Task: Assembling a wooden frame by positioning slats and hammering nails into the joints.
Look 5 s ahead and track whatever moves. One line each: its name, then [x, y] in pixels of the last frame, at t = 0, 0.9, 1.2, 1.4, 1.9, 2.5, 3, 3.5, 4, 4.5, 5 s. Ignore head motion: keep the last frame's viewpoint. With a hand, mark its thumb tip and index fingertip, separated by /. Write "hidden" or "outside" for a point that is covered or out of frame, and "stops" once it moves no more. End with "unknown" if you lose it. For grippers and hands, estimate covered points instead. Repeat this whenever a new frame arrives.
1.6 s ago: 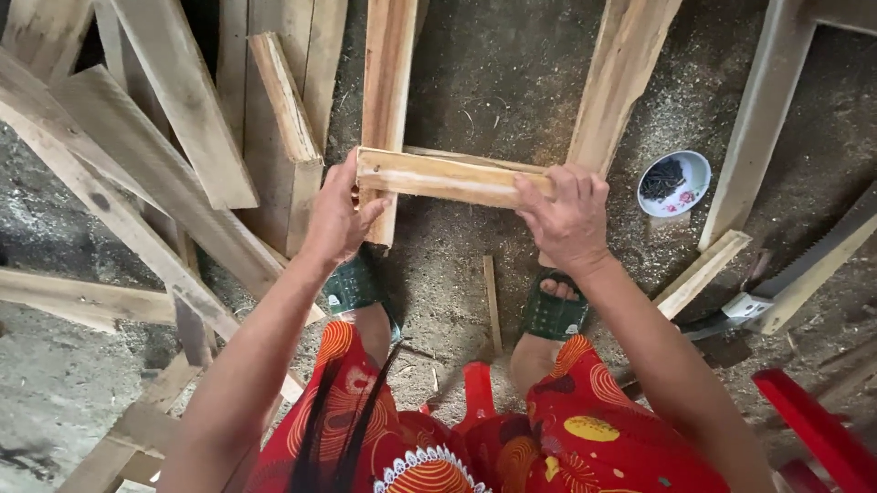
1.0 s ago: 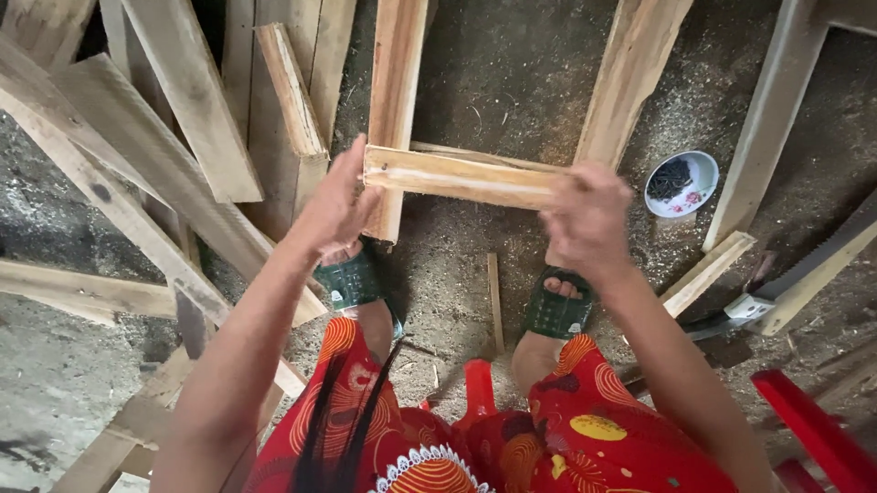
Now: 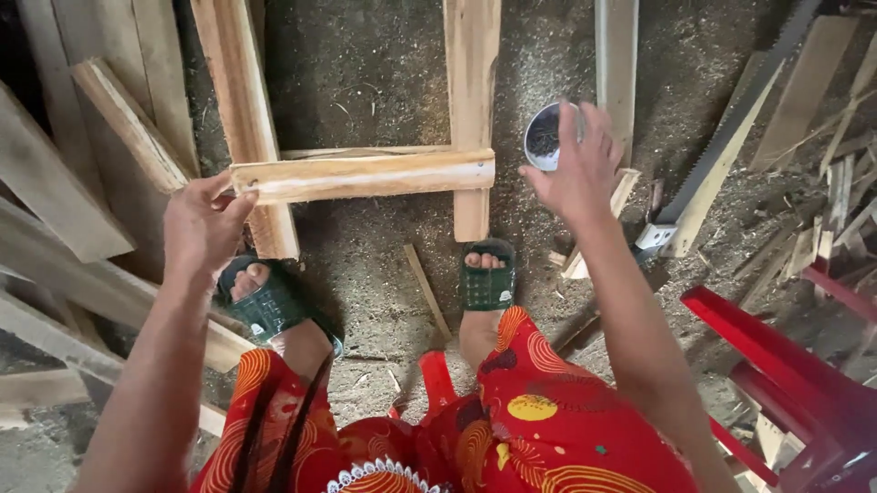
short wooden cross slat: [363, 177] [370, 175] [370, 176] [372, 177] [373, 181] [373, 178] [368, 175] [363, 176] [355, 179] [343, 181] [354, 175]
long reddish wooden slat: [243, 103] [243, 103] [243, 103] [246, 118] [323, 113] [260, 120] [244, 121] [241, 126] [237, 117] [246, 129] [246, 129]
white bowl of nails: [555, 137] [680, 92] stops
left hand: [255, 200]/[235, 173] [249, 186]/[229, 172] [244, 193]/[227, 180] [250, 197]/[238, 185] [251, 197]/[234, 188] [254, 191]/[244, 167] [251, 188]/[232, 162] [264, 216]/[222, 175] [302, 242]/[226, 200] [257, 237]/[227, 204] [257, 210]/[203, 160]
right hand: [520, 166]/[557, 102] [605, 127]/[620, 93] [497, 176]/[498, 139] [483, 189]/[498, 140] [485, 186]/[497, 139] [483, 184]/[496, 139] [482, 190]/[493, 135] [432, 212]/[417, 171] [333, 201]/[303, 171] [349, 191]/[308, 143] [494, 190]/[503, 135]

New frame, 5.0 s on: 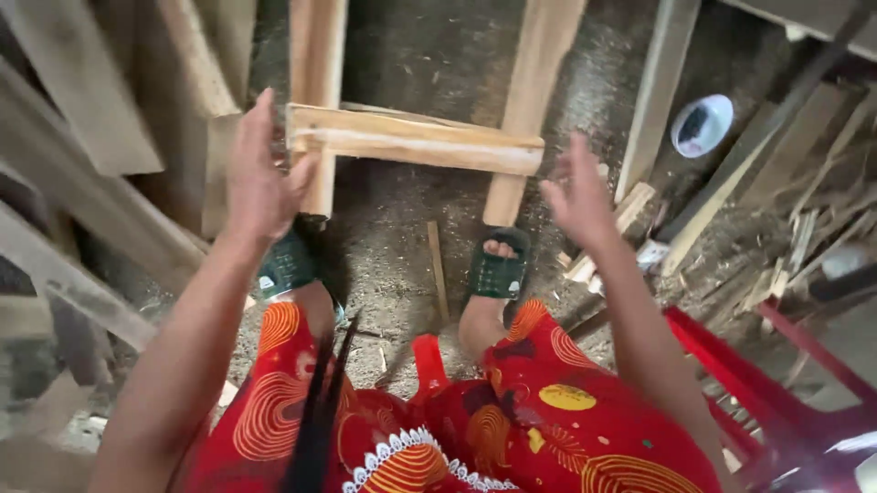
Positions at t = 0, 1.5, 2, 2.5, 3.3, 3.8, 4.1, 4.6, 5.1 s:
long reddish wooden slat: [317, 68] [319, 70] [319, 74] [319, 74] [321, 80] [321, 79] [324, 82] [314, 76] [307, 39]
left hand: [309, 156]/[270, 91] [325, 171]/[293, 135] [345, 211]/[285, 151] [347, 210]/[283, 157] [312, 191]/[337, 219] [290, 181]/[314, 213] [352, 195]/[295, 160] [303, 185]/[295, 170] [297, 129]/[292, 112]
right hand: [543, 179]/[562, 129] [646, 217]/[684, 186] [629, 233]/[676, 208] [599, 226]/[626, 192] [573, 223]/[587, 193] [571, 221]/[580, 191] [568, 221]/[576, 191] [563, 227]/[570, 196] [635, 286]/[660, 268]

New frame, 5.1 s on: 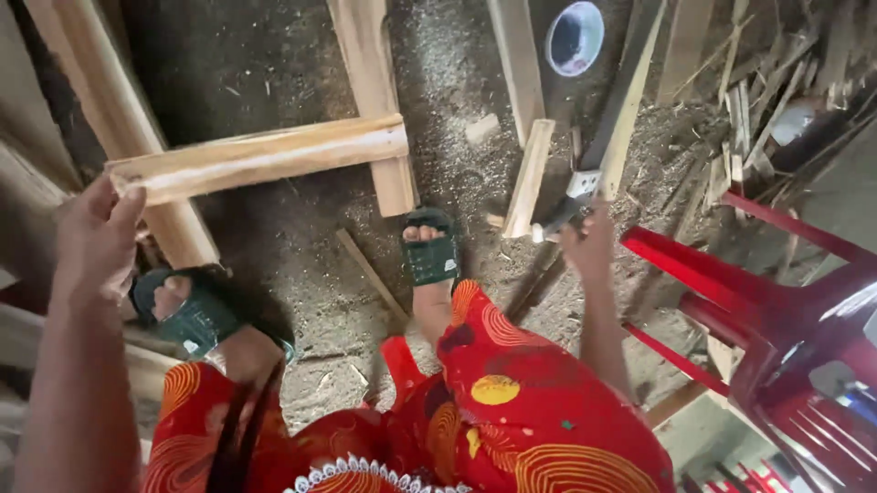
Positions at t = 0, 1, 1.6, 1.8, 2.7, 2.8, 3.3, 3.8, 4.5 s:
short wooden cross slat: [260, 157] [388, 143] [295, 145] [276, 161] [276, 154] [288, 152] [291, 149] stops
long reddish wooden slat: [107, 96] [107, 96] [154, 52] [137, 67] [142, 89] [139, 89] [142, 93] [156, 96] [150, 100]
claw hammer: [541, 278] hidden [515, 38] [320, 199] [299, 198] [250, 226] [312, 186] [367, 161] [267, 217]
left hand: [137, 191]/[132, 174] [274, 157]/[283, 149] [193, 168]/[189, 145] [190, 177]/[184, 157] [189, 175]/[168, 149] [185, 178]/[171, 152] [189, 182]/[174, 158] [198, 179]/[180, 159] [195, 185]/[182, 171]
right hand: [571, 226]/[592, 199] [494, 226]/[507, 220] [345, 218]/[357, 170] [294, 243]/[294, 189] [248, 252]/[212, 216] [237, 251]/[204, 208] [270, 245]/[282, 182] [261, 243]/[251, 189] [268, 230]/[274, 177]

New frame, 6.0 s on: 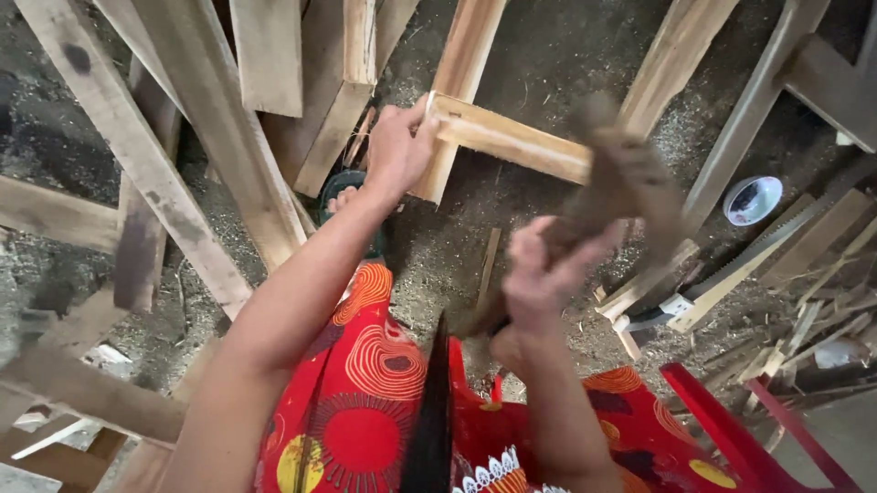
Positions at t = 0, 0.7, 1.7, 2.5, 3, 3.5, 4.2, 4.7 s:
short wooden cross slat: [532, 145] [539, 155] [533, 152] [530, 137] [546, 148] [546, 129] [549, 119] [540, 125]
long reddish wooden slat: [463, 58] [461, 55] [467, 48] [464, 55] [467, 55] [466, 48] [471, 35] [469, 39]
claw hammer: [589, 219] [491, 201] [486, 187] [599, 202] [481, 191] [486, 169] [644, 245] [608, 258]
left hand: [441, 123]/[434, 100] [435, 116]/[431, 101] [429, 121]/[432, 93] [435, 120]/[435, 91] [429, 119]/[429, 86] [427, 119]/[430, 87] [462, 188]/[415, 107] [456, 185]/[425, 114]
right hand: [501, 204]/[558, 163] [481, 181]/[544, 141] [470, 192]/[494, 168] [554, 212]/[634, 174] [470, 203]/[504, 162] [500, 210]/[504, 210] [640, 214]/[687, 192] [548, 154]/[555, 107]

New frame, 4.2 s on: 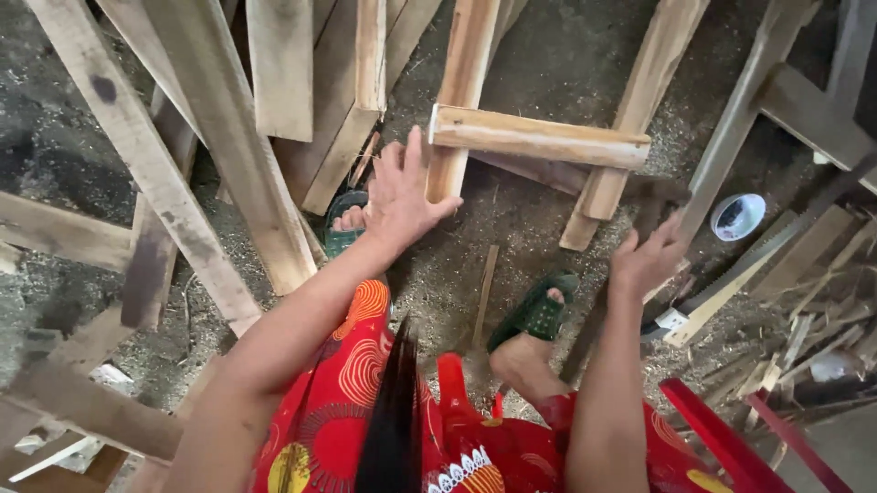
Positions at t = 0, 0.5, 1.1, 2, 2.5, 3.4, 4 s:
short wooden cross slat: [540, 137] [532, 143] [577, 110] [614, 186] [522, 149] [513, 163] [520, 164]
long reddish wooden slat: [466, 62] [464, 66] [468, 61] [481, 63] [470, 63] [455, 81] [451, 95]
long pale wooden slat: [658, 66] [658, 66] [676, 56] [734, 132] [658, 70] [640, 98] [644, 90]
claw hammer: [633, 253] [616, 237] stops
left hand: [459, 203]/[414, 127] [454, 199]/[424, 134] [439, 187]/[418, 131] [460, 205]/[437, 161] [421, 156]/[421, 154] [416, 168]/[421, 151] [396, 183]/[397, 174]
right hand: [629, 226]/[671, 204] [540, 170]/[545, 127] [581, 158]/[600, 114] [637, 221]/[635, 168] [537, 183]/[544, 138] [523, 191]/[524, 152] [438, 224]/[442, 211]

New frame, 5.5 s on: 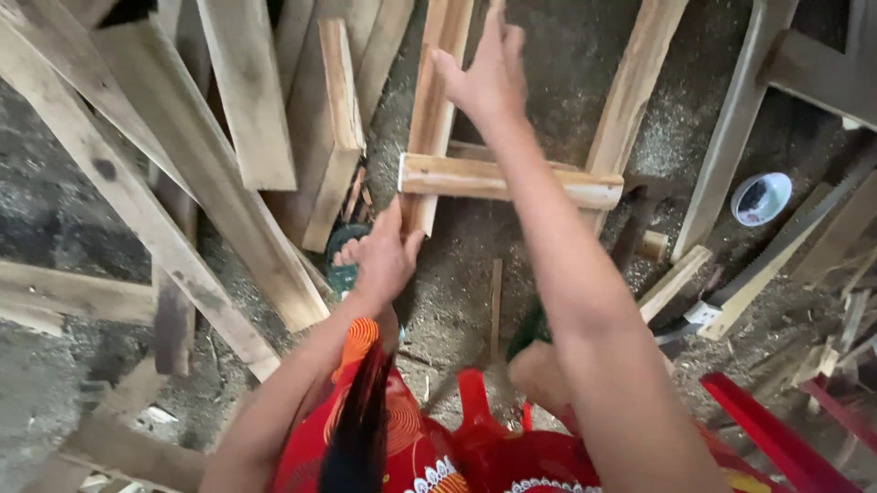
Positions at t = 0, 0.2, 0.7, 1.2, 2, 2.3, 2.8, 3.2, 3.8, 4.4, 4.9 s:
long reddish wooden slat: [438, 89] [435, 93] [435, 98] [434, 106] [432, 117] [431, 121] [433, 124] [444, 110] [441, 101] stops
left hand: [413, 230]/[407, 203] [419, 232]/[399, 199] [418, 231]/[398, 198] [417, 229]/[391, 204] [407, 225]/[408, 211] [405, 227]/[407, 210] [404, 228]/[397, 211] [441, 223]/[390, 175] [446, 213]/[408, 177] stops
right hand: [431, 52]/outside [411, 47]/outside [417, 45]/outside [417, 49]/[477, 1] [418, 46]/[454, 29] [425, 49]/[451, 40] [425, 52]/[439, 74] [673, 125]/[685, 89] [523, 204]/[533, 165] [524, 196]/[536, 161] [522, 196]/[534, 162]

